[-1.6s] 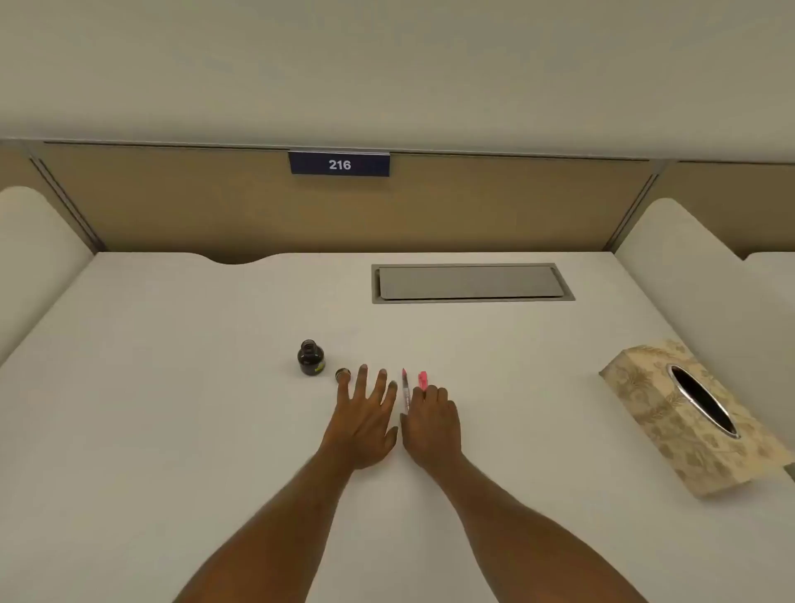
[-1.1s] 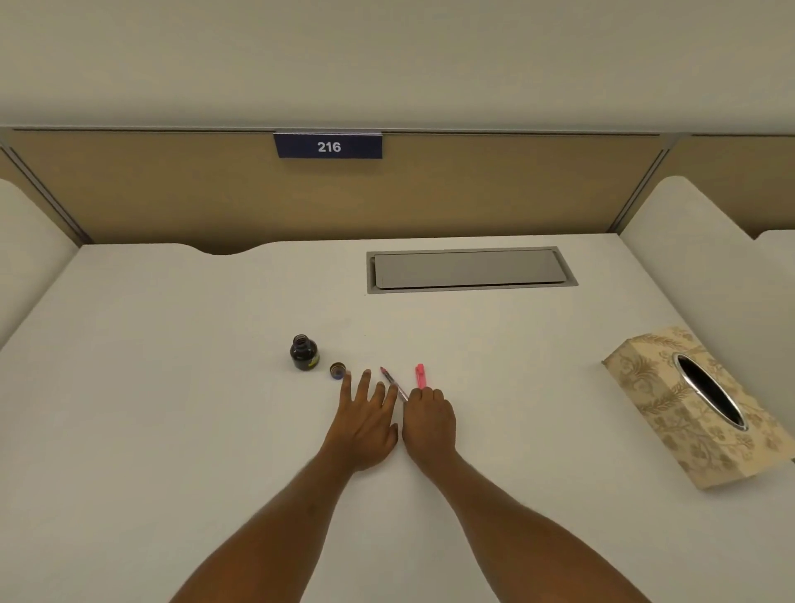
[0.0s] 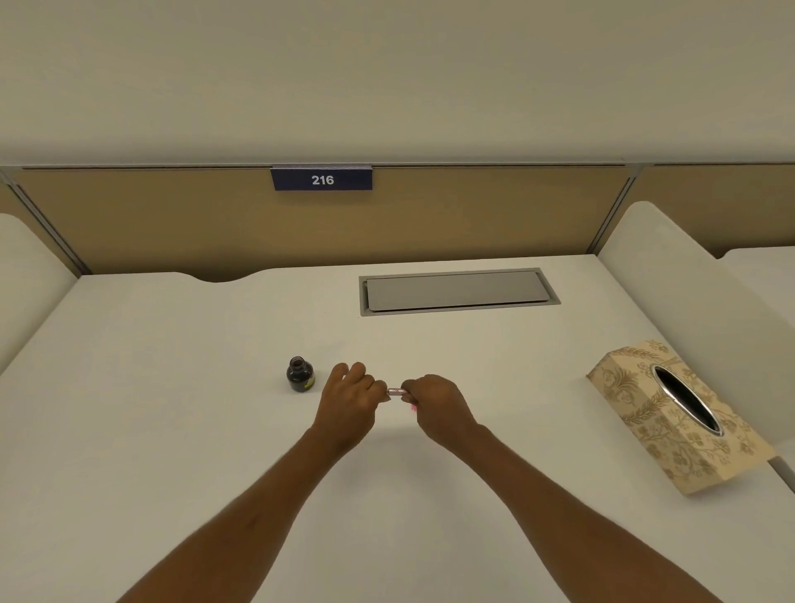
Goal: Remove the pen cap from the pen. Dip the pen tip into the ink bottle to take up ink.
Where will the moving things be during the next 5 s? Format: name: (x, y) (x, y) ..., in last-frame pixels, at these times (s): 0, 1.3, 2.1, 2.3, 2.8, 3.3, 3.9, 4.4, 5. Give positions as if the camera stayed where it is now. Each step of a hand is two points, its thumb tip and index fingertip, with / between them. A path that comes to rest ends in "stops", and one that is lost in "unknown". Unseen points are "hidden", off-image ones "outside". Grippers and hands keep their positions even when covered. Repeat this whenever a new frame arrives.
fountain pen nib section with ink converter: (383, 392) (381, 386) (381, 385) (381, 385) (377, 384) (376, 384) (374, 380) (364, 391) (365, 402)
silver-pink pen barrel: (400, 392) (402, 384) (406, 384) (401, 386) (395, 386) (395, 384) (418, 382) (426, 405) (406, 423)
left hand: (375, 387)/(372, 396) (382, 382)/(372, 388) (381, 381)/(371, 386) (381, 380)/(370, 385) (378, 381)/(367, 385) (374, 384)/(366, 386) (363, 382)/(354, 387) (347, 395)/(338, 400) (349, 408)/(341, 408)
right hand: (412, 388)/(412, 401) (404, 383)/(406, 387) (401, 394)/(406, 370) (407, 379)/(408, 390) (403, 381)/(405, 393) (398, 377)/(409, 398) (416, 392)/(420, 388) (420, 406)/(423, 410) (404, 448)/(414, 440)

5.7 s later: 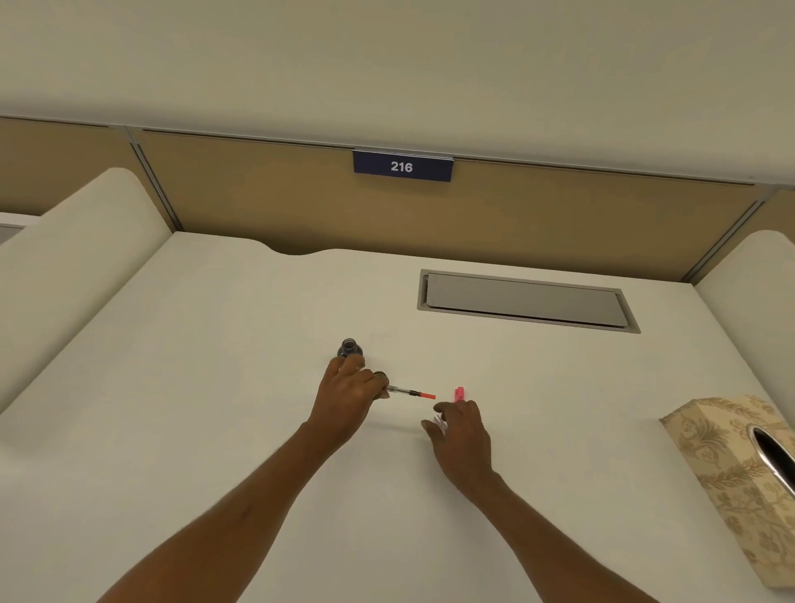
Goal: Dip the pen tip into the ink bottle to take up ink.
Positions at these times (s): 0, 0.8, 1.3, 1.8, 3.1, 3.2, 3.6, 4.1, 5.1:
fountain pen nib section with ink converter: (399, 390) (366, 340) (360, 339) (352, 339) stops
silver-pink pen barrel: (441, 421) hidden hidden (410, 439) stops
left hand: (384, 386)/(380, 385) (339, 350)/(334, 330) (354, 359)/(346, 345) (360, 356)/(351, 347) (357, 346)/(351, 343) stops
right hand: (424, 428)/(435, 416) (384, 342)/(378, 342) (375, 336)/(372, 338) (357, 327)/(360, 338) (362, 332)/(355, 332) (361, 334)/(354, 335) (366, 332)/(357, 330) (361, 331)/(362, 338) (362, 333)/(368, 339)

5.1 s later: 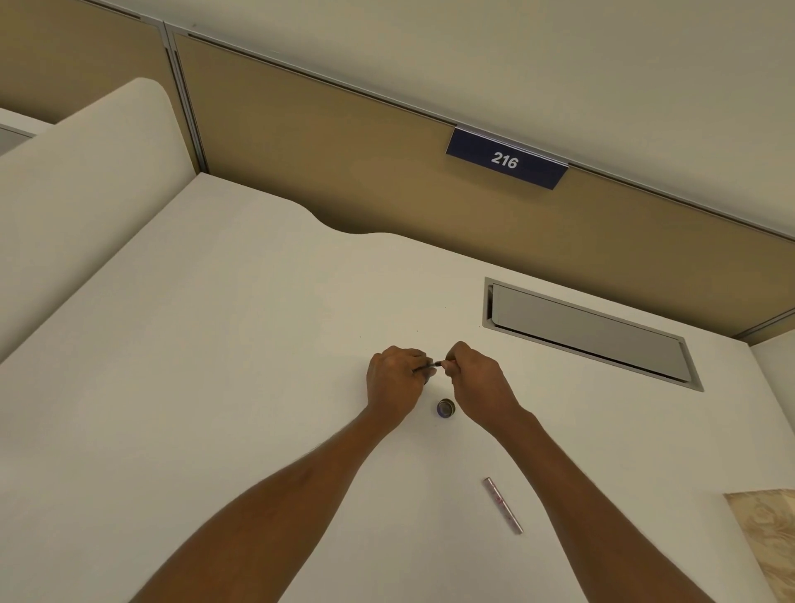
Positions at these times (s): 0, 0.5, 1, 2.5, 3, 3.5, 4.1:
right hand: (450, 361)/(453, 368) (460, 361)/(451, 363) (452, 357)/(447, 357) (444, 354)/(454, 358) (445, 344)/(458, 366) (454, 361)/(453, 360) (449, 356)/(459, 370)

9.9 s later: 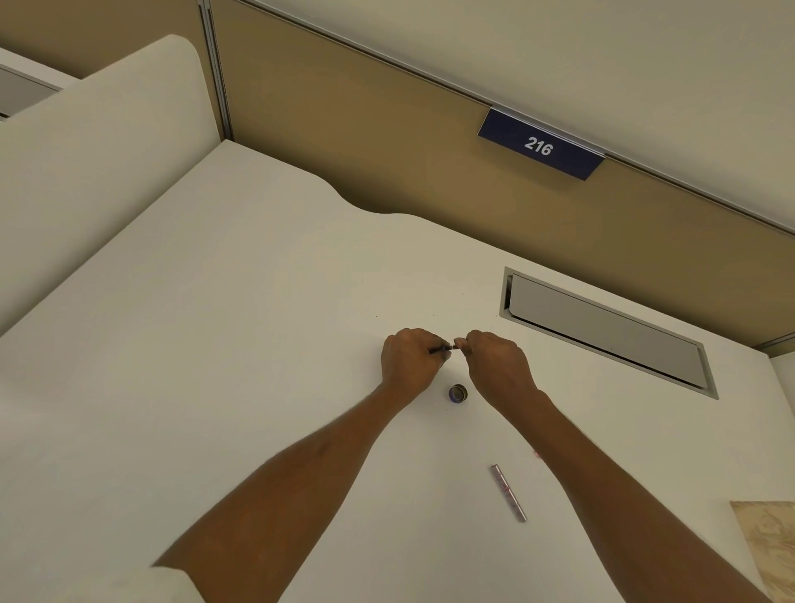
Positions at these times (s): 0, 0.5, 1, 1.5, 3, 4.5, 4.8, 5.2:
left hand: (444, 350)/(446, 353) (442, 349)/(442, 358) (443, 350)/(444, 357) (442, 350)/(443, 357) (443, 349)/(445, 354) (444, 350)/(443, 344) (448, 353)/(443, 335) (451, 358)/(439, 337)
right hand: (463, 344)/(482, 360) (459, 339)/(467, 349) (464, 348)/(469, 352) (463, 336)/(476, 355) (465, 338)/(476, 356) (462, 343)/(461, 346) (467, 343)/(467, 344) (479, 348)/(475, 349)

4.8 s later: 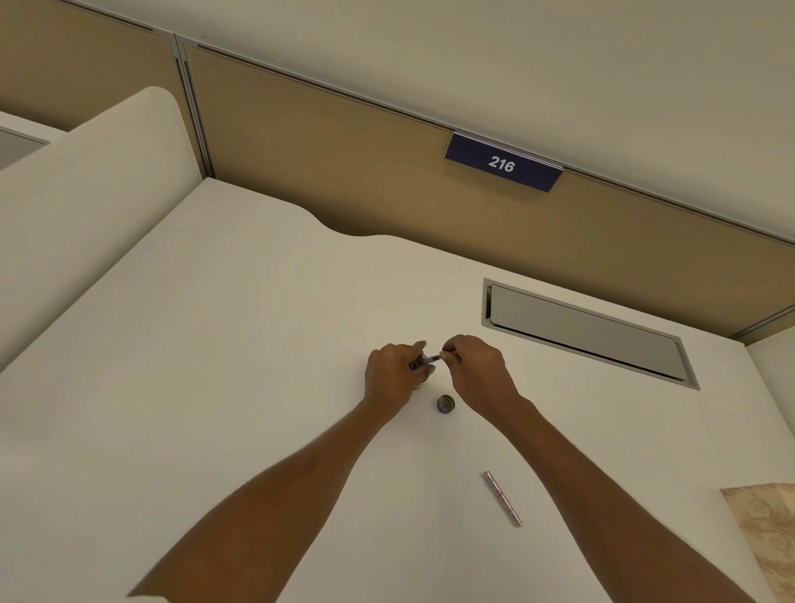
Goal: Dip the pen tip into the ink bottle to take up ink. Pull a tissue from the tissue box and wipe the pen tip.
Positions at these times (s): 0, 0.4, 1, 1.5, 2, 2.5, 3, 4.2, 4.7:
fountain pen nib section with ink converter: (432, 359) (440, 359) (472, 355) (478, 366) (509, 387) (561, 418) (666, 469) (766, 516) (770, 514)
left hand: (432, 364)/(426, 348) (434, 369)/(422, 349) (427, 357)/(420, 371) (463, 346)/(463, 356) (507, 379)/(508, 395) (563, 409)/(565, 417) (668, 453)/(669, 462) (763, 504)/(774, 510) (765, 501)/(780, 507)
right hand: (448, 353)/(448, 355) (459, 357)/(456, 358) (493, 361)/(487, 360) (495, 383)/(491, 378) (519, 418)/(514, 408) (565, 444)/(558, 439) (688, 486)/(679, 476) outside outside

